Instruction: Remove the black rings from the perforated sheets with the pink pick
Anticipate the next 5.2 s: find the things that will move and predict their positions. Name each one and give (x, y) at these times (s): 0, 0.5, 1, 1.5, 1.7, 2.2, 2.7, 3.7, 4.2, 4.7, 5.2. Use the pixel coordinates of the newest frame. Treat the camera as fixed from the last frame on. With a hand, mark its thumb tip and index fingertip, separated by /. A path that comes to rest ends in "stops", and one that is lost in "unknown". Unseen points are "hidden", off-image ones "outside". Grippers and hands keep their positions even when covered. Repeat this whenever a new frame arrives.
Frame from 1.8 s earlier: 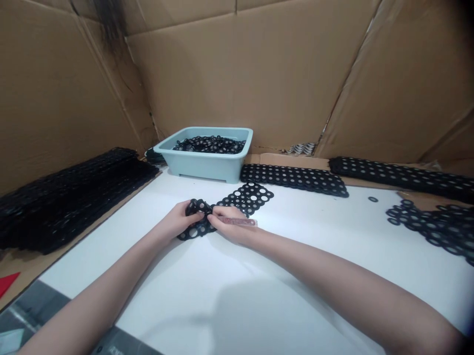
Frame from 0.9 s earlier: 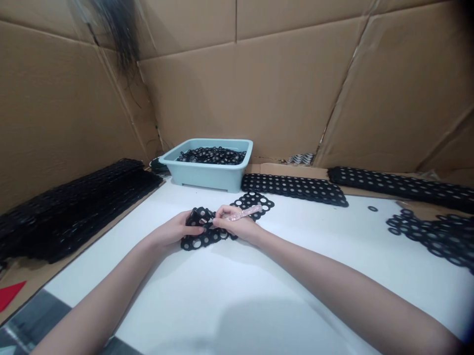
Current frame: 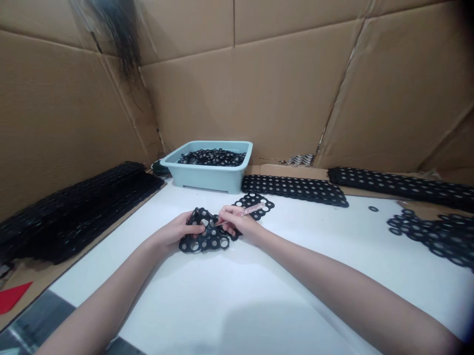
black perforated ring sheet: (225, 223) (224, 221) (224, 221) (225, 221) (228, 216) (225, 217) (224, 218) (231, 210) (229, 211) (228, 206) (228, 203)
pink pick: (244, 213) (242, 213) (241, 214) (240, 219) (235, 227) (240, 221) (243, 211) (234, 227) (240, 221) (239, 218) (242, 215)
left hand: (207, 229)/(209, 222) (208, 228)/(208, 223) (208, 228)/(208, 223) (208, 228)/(205, 225) (207, 229)/(206, 225) (205, 241)/(207, 226) (209, 229)/(208, 215) (210, 224)/(210, 218) (203, 215)/(205, 220) (198, 205)/(200, 207) (209, 219)/(203, 205)
right hand: (218, 213)/(221, 222) (219, 222)/(218, 225) (221, 225)/(215, 223) (219, 227)/(214, 226) (216, 228)/(215, 232) (217, 232)/(214, 235) (219, 218)/(222, 222) (218, 216)/(220, 221) (223, 214)/(226, 219) (217, 218)/(222, 222) (220, 218)/(224, 218)

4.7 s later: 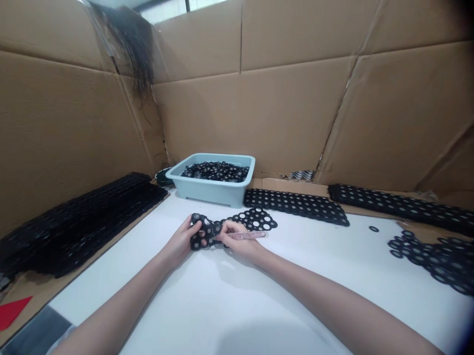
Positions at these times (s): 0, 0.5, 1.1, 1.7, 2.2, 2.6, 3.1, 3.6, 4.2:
black perforated ring sheet: (233, 223) (232, 219) (231, 219) (231, 220) (229, 222) (230, 227) (234, 222) (227, 227) (224, 229)
pink pick: (243, 236) (246, 232) (235, 244) (248, 232) (250, 231) (252, 233) (232, 251) (387, 234) (367, 233)
left hand: (204, 221)/(204, 222) (213, 236)/(207, 220) (210, 234)/(205, 225) (208, 225)/(207, 232) (209, 227)/(206, 235) (209, 228)/(207, 236) (219, 237)/(220, 248) (201, 219)/(196, 215) (193, 225)/(197, 219)
right hand: (221, 235)/(226, 239) (224, 234)/(228, 235) (220, 235)/(222, 239) (222, 233)/(229, 236) (224, 237)/(230, 239) (239, 222)/(232, 220) (230, 225)/(229, 231) (384, 230)/(386, 231) (366, 230)/(374, 237)

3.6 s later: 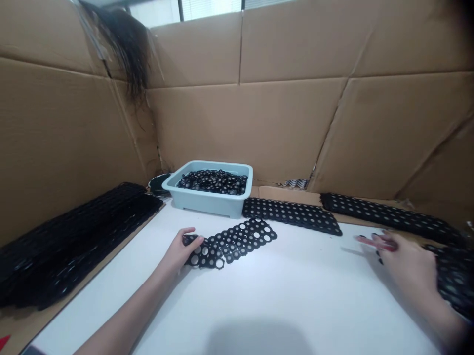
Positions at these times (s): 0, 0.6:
pink pick: (376, 244) (358, 242)
left hand: (203, 237)/(197, 231) (195, 244)/(198, 236)
right hand: (373, 240)/(375, 241) (357, 240)/(364, 246)

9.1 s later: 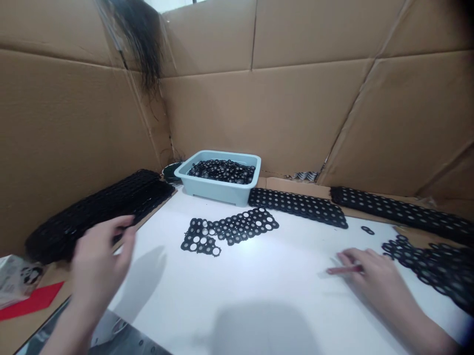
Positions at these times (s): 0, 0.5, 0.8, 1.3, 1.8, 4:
pink pick: (344, 269) (258, 235) (260, 238) (261, 248) stops
left hand: (133, 230)/(130, 219) (196, 223)/(200, 220) (195, 221)/(198, 219) (196, 223)/(203, 221) (197, 225)/(203, 223) unknown
right hand: (345, 259)/(345, 266) (262, 230)/(261, 228) (265, 233)/(267, 234) (263, 236)/(272, 245) (265, 242)/(272, 254) (265, 242)/(273, 252)

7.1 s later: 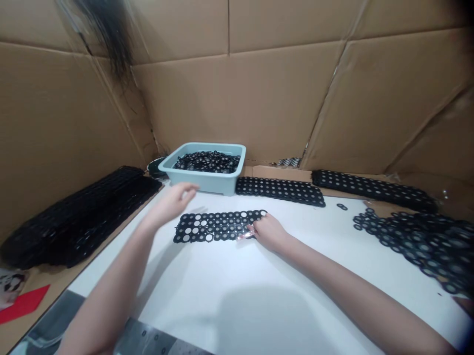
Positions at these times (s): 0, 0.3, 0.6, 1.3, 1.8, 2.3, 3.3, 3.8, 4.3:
pink pick: (247, 235) (246, 235) (246, 235) (231, 214) (224, 220) (236, 217) (236, 218) (237, 219) (233, 221)
right hand: (250, 227)/(258, 234) (249, 226)/(257, 235) (248, 226)/(257, 234) (217, 211)/(218, 215) (215, 215)/(217, 216) (226, 211)/(227, 219) (225, 216)/(227, 224) stops

